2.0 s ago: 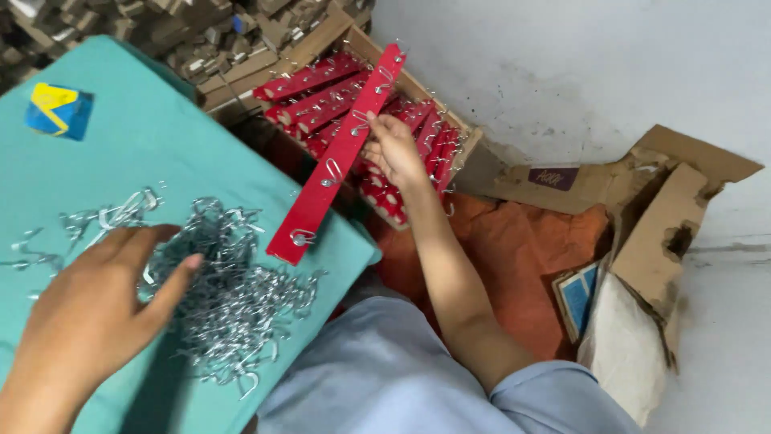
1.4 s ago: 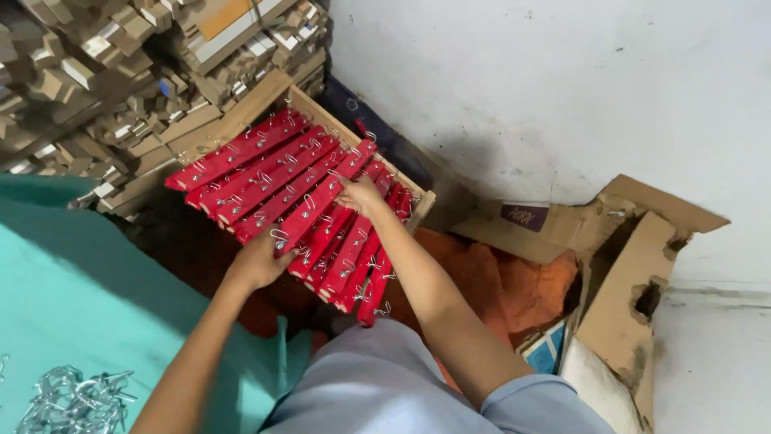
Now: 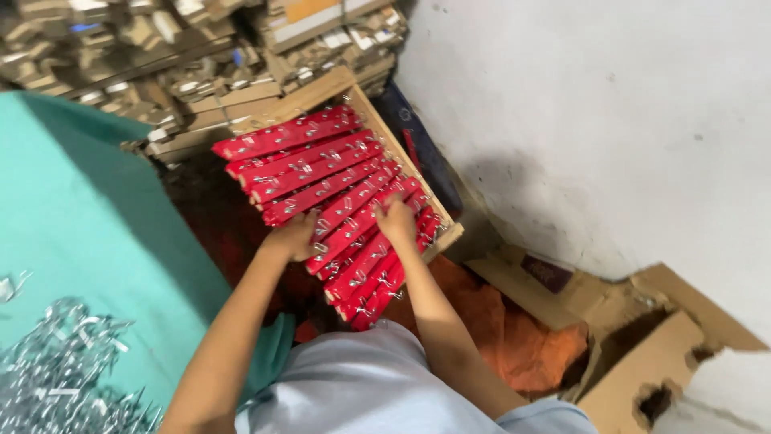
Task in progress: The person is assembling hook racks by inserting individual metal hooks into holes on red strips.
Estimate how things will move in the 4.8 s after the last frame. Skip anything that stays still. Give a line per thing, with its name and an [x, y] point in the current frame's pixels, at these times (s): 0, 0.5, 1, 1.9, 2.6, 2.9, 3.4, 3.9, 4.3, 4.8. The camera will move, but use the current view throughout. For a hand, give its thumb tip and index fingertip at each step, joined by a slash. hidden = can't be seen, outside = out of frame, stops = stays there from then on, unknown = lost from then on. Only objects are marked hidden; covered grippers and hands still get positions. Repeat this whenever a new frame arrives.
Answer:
red strip fitted with hooks: [364, 224] [325, 235] hidden hidden hidden hidden hidden hidden hidden hidden
left hand: [321, 255]/[314, 212] [290, 286]/[291, 257] outside outside outside outside outside outside outside outside
right hand: [372, 207]/[383, 208] [293, 240]/[288, 248] [93, 390]/[94, 384] outside outside outside outside outside outside outside

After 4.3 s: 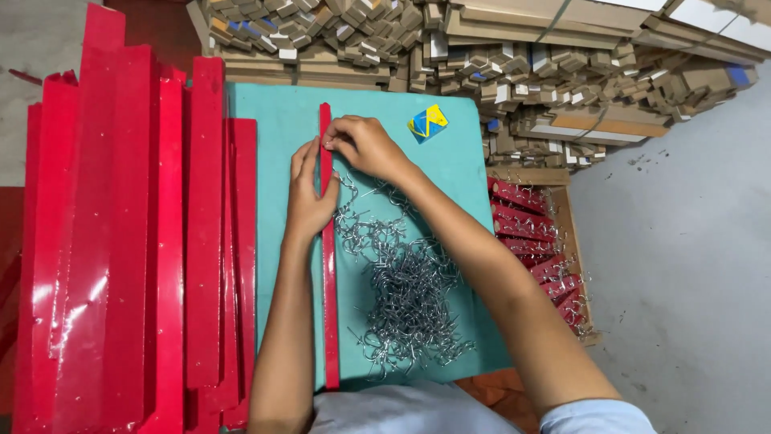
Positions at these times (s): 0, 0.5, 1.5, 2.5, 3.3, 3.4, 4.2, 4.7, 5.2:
right hand: [329, 143]/[328, 139] [324, 149]/[329, 147] [329, 150]/[327, 140] [324, 153]/[332, 149] [331, 153]/[328, 144] [331, 149]/[330, 147] [326, 152]/[333, 146] [331, 148]/[326, 145] [323, 148]/[336, 155]

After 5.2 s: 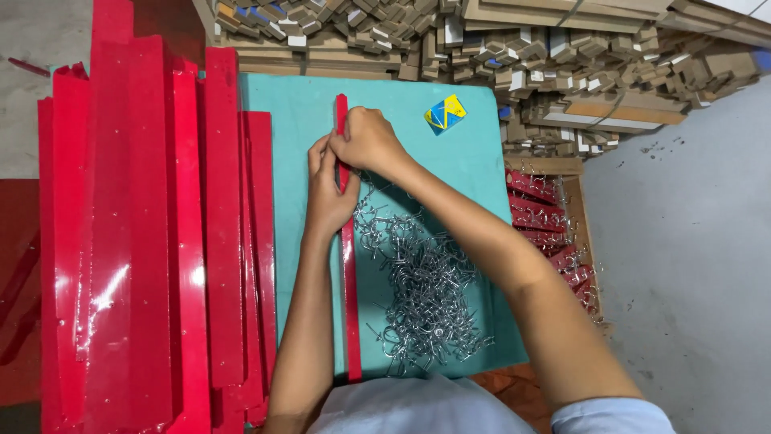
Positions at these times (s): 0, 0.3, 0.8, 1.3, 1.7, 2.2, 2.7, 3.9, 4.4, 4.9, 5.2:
red strip: [348, 239] [345, 240] [343, 233] [345, 218] [343, 220] [345, 222] [344, 213] stops
metal hook: hidden hidden hidden hidden hidden hidden [381, 205] [350, 301] [349, 302] [349, 304] [348, 310]
left hand: [354, 180]/[338, 133] [351, 176]/[333, 134] [345, 160]/[328, 126] [349, 158]/[329, 123] [356, 220]/[331, 179] [368, 294]/[339, 242] [366, 320]/[339, 267] [374, 336]/[339, 280] [371, 335]/[340, 280] [364, 342]/[341, 278] [365, 341]/[341, 280]
right hand: [336, 139]/[349, 147] [345, 150]/[355, 148] [394, 215]/[392, 215] [389, 210]/[386, 207] [387, 219]/[384, 213] [381, 222]/[377, 214] [383, 208]/[378, 203] [357, 309]/[350, 303] [351, 302]/[351, 299] [348, 310]/[358, 310] [351, 315]/[353, 303]

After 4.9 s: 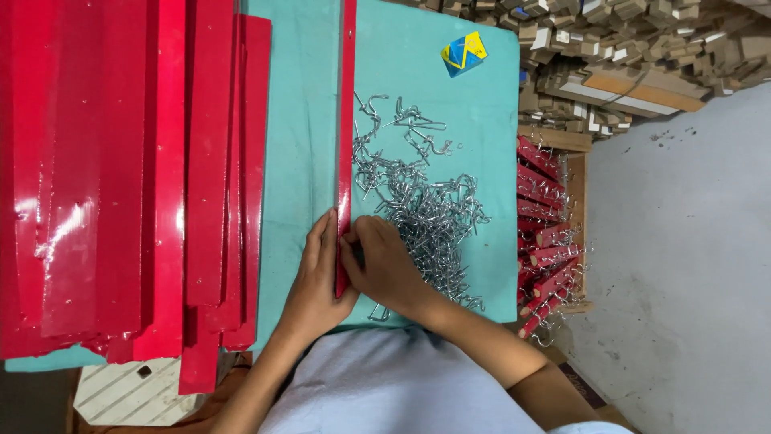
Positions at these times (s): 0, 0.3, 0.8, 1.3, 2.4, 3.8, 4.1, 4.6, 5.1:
metal hook: [341, 239] [340, 245] hidden hidden hidden hidden hidden hidden [338, 215]
right hand: [339, 244]/[349, 246] [342, 250]/[345, 238] [344, 249]/[334, 241] [344, 245]/[338, 239] [338, 247]/[345, 241] [341, 242]/[351, 240] [342, 239]/[344, 239] stops

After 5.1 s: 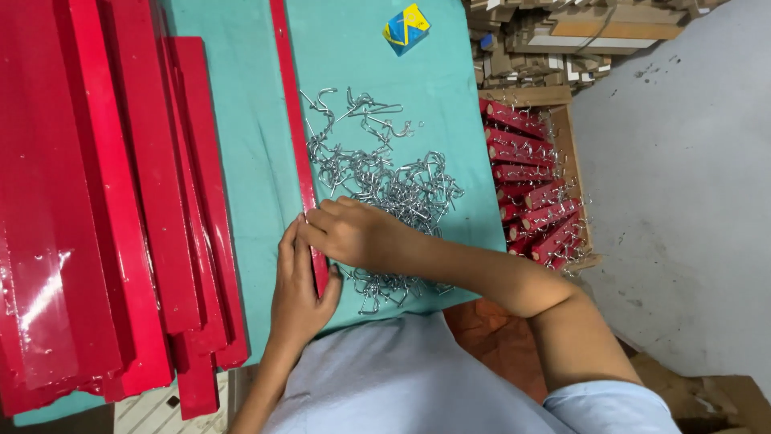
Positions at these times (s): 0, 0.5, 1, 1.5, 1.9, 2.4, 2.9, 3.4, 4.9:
red strip: [299, 140] [301, 139] [300, 140] [299, 141] [297, 140] [296, 143] [282, 140] [284, 144] [286, 150]
metal hook: [304, 218] [306, 216] hidden hidden hidden hidden [280, 247] [280, 250] hidden
left hand: [332, 271]/[307, 221] [334, 270]/[311, 224] [334, 268]/[301, 220] [311, 254]/[303, 261] [319, 247]/[301, 262] [314, 245]/[311, 252] [296, 247]/[285, 238] [313, 268]/[272, 228] [334, 286]/[286, 233]
right hand: [314, 237]/[312, 235] [312, 237]/[316, 241] [372, 61]/[397, 20] [403, 68]/[416, 33] [380, 148]/[372, 124] [370, 115]/[363, 97] [373, 99]/[363, 93] [360, 149]/[354, 137] [339, 108]/[314, 90]

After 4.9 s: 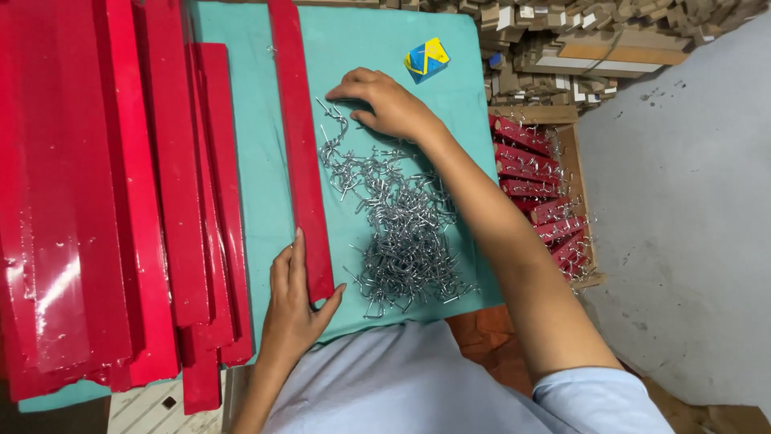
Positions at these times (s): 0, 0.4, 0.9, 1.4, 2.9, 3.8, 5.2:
small tangle of metal hooks: [334, 113] [358, 115] [377, 115] hidden [349, 97] stops
left hand: [343, 286]/[299, 231] [340, 285]/[300, 232] [340, 285]/[301, 231] [339, 285]/[300, 232] [322, 276]/[284, 231] stops
right hand: [355, 113]/[331, 94] [366, 112]/[368, 108] [376, 110]/[366, 101] [394, 130]/[391, 115] [418, 159]/[426, 136] [444, 149]/[448, 152] [418, 219]/[417, 201]

